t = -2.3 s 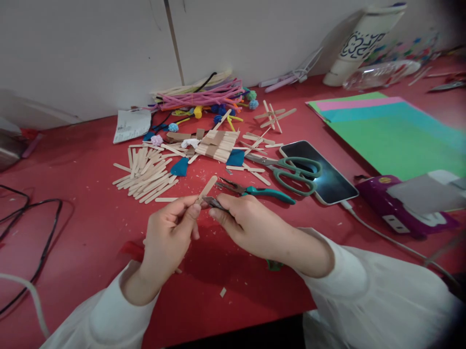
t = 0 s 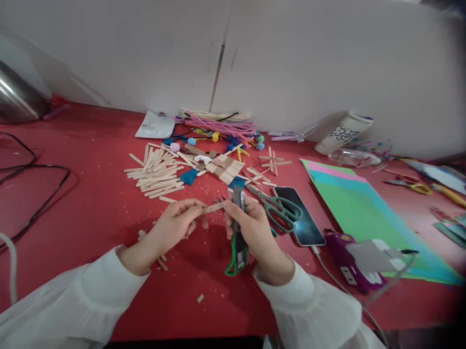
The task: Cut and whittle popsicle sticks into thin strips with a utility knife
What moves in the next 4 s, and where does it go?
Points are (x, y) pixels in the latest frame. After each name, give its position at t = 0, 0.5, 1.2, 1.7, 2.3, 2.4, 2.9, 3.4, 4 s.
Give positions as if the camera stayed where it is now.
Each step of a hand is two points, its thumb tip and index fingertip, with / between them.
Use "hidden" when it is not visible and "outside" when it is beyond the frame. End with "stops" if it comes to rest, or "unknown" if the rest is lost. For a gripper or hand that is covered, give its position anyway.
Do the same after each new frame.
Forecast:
wooden popsicle stick: (213, 207) (211, 196) stops
green and black utility knife: (239, 238) (231, 249) (231, 256) (228, 257) (228, 256) (226, 253) (225, 248) (226, 249) (230, 254)
right hand: (223, 200)/(229, 210) (213, 211)/(217, 225) (209, 211)/(209, 226) (207, 214)/(209, 229) (209, 210)/(207, 225) (207, 211)/(206, 226) (208, 212)/(211, 228) (208, 214)/(217, 232) (209, 211)/(208, 226)

